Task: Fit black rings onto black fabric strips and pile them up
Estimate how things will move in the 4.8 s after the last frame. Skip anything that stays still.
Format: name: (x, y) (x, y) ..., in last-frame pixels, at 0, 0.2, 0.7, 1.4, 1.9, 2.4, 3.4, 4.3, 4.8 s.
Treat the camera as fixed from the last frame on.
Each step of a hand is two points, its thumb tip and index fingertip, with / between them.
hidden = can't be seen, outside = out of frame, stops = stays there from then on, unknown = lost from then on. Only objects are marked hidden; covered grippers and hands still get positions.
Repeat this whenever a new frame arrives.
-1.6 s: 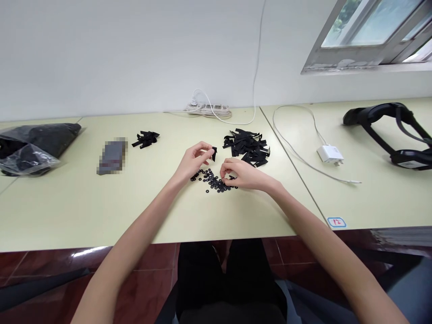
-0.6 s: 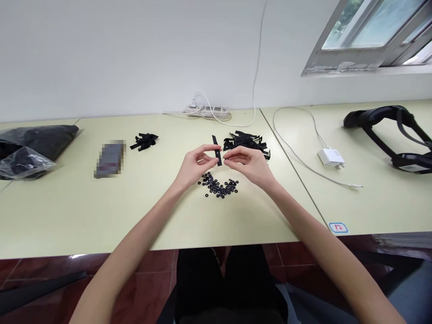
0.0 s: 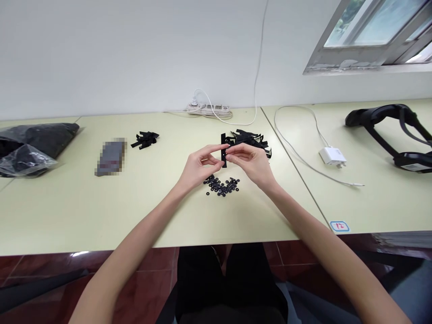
black fabric strip: (223, 150) (224, 151) (226, 152) (227, 150) (226, 161) (218, 156) (216, 155) (223, 162) (225, 160)
left hand: (225, 163)/(228, 148) (225, 165)/(229, 148) (227, 165)/(231, 149) (229, 164)/(221, 130) (227, 155)/(225, 164) (221, 156)/(216, 159) (220, 155)/(214, 158) (225, 160)/(221, 162) (226, 159)/(222, 162)
right hand: (225, 157)/(227, 154) (225, 157)/(226, 157) (222, 157)/(229, 154) (227, 154)/(230, 152) (233, 157)/(225, 162) (229, 173)/(227, 177) (216, 180)/(216, 182) (224, 159)/(225, 162) (224, 157)/(225, 160)

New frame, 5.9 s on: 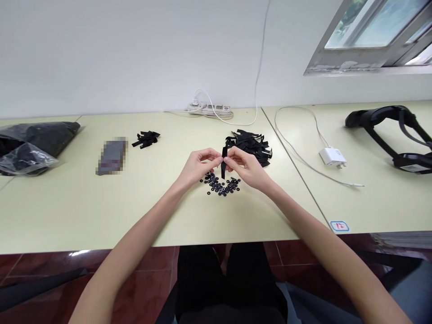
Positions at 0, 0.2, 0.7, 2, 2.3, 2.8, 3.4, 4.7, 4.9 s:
black fabric strip: (223, 162) (223, 163) (221, 156) (224, 153) (224, 153) (176, 131) hidden (133, 146) (133, 146)
left hand: (227, 161)/(223, 163) (227, 162)/(222, 164) (223, 153)/(221, 160) (219, 153)/(222, 151) (221, 151)/(217, 153) (174, 138)/(170, 136) (128, 136)/(136, 131) (220, 155)/(223, 156) (218, 156)/(214, 159)
right hand: (224, 159)/(229, 165) (224, 160)/(229, 166) (223, 159)/(226, 153) (229, 153)/(230, 153) (230, 150)/(230, 149) (232, 152)/(229, 155) (252, 150)/(247, 152) (224, 163)/(225, 159) (224, 164)/(224, 159)

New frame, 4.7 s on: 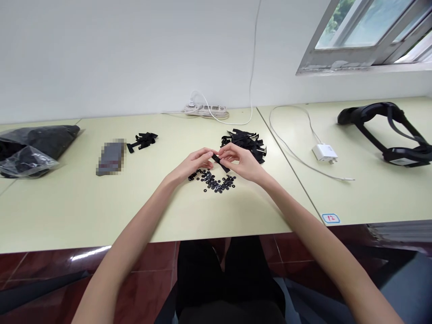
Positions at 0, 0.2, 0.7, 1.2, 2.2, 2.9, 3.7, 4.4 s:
black fabric strip: (220, 163) (217, 160) (200, 144) (201, 145) (216, 153) (218, 155) (219, 157) (213, 155)
left hand: (215, 154)/(218, 156) (214, 155)/(210, 158) (197, 141)/(190, 148) (200, 139)/(196, 148) (218, 148)/(214, 152) (221, 152)/(218, 153) (217, 158)/(220, 157) (211, 156)/(213, 156)
right hand: (219, 161)/(220, 157) (219, 163)/(219, 158) (218, 173)/(217, 178) (223, 176)/(224, 181) (220, 158)/(220, 159) (219, 159)/(221, 156) (221, 156)/(221, 157) (220, 178)/(219, 181)

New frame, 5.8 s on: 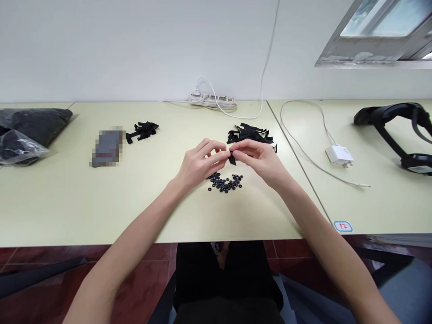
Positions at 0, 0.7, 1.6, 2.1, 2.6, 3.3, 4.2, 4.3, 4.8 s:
black fabric strip: (232, 157) (228, 156) (227, 156) (225, 146) (230, 153) (228, 147) stops
left hand: (223, 156)/(229, 158) (224, 155)/(228, 156) (224, 156)/(228, 154) (229, 150)/(224, 155) (226, 151)/(225, 160) (226, 153)/(225, 153) (228, 149)/(219, 145) stops
right hand: (232, 152)/(230, 151) (232, 155)/(228, 153) (234, 154)/(229, 155) (232, 156)/(227, 146) (235, 151)/(232, 154) (237, 141)/(233, 147) (232, 150)/(233, 145) stops

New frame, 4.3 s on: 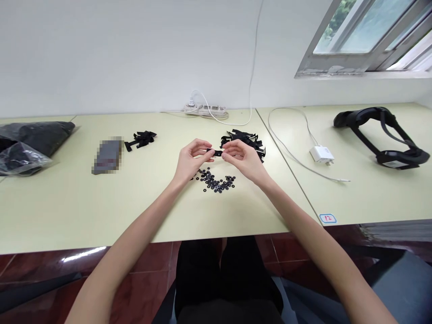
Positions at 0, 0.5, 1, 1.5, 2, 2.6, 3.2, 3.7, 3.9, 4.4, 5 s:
black fabric strip: (215, 152) (218, 153) (220, 152) (218, 151) (146, 137) hidden hidden hidden hidden hidden hidden
black fabric strip: hidden hidden hidden hidden hidden hidden (231, 153) (223, 149) (213, 154) (212, 155) (206, 149)
left hand: (218, 151)/(212, 149) (218, 149)/(213, 149) (218, 149)/(217, 152) (216, 151)/(213, 155) (142, 137)/(143, 136) (165, 132)/(167, 133) (199, 148)/(203, 149) (216, 151)/(220, 149) (218, 157)/(217, 154) (215, 149)/(208, 152) (208, 145)/(204, 150)
right hand: (221, 155)/(224, 150) (222, 153)/(221, 155) (224, 151)/(224, 155) (225, 151)/(225, 155) (247, 147)/(243, 145) (236, 155)/(228, 153) (233, 152)/(228, 152) (225, 152)/(224, 146) (219, 159)/(217, 151) (218, 165)/(216, 161) (213, 175)/(208, 176)

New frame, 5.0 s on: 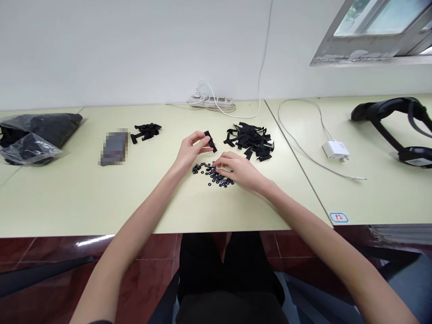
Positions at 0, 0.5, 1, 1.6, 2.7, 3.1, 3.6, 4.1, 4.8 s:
black fabric strip: (211, 141) (215, 144) (215, 144) (219, 144) (227, 150) (228, 148) (228, 150) (222, 146) (222, 147)
left hand: (214, 137)/(209, 142) (218, 139)/(213, 143) (219, 139)/(213, 143) (221, 142)/(217, 141) (227, 147)/(224, 147) (224, 148)/(226, 147) (224, 148)/(227, 146) (217, 144)/(218, 144) (216, 144)/(219, 145)
right hand: (218, 169)/(213, 169) (214, 170)/(214, 172) (217, 164)/(221, 165) (223, 151)/(224, 149) (225, 148)/(226, 146) (231, 147)/(228, 149) (233, 147)/(229, 150) (225, 158)/(224, 159) (223, 170)/(221, 172)

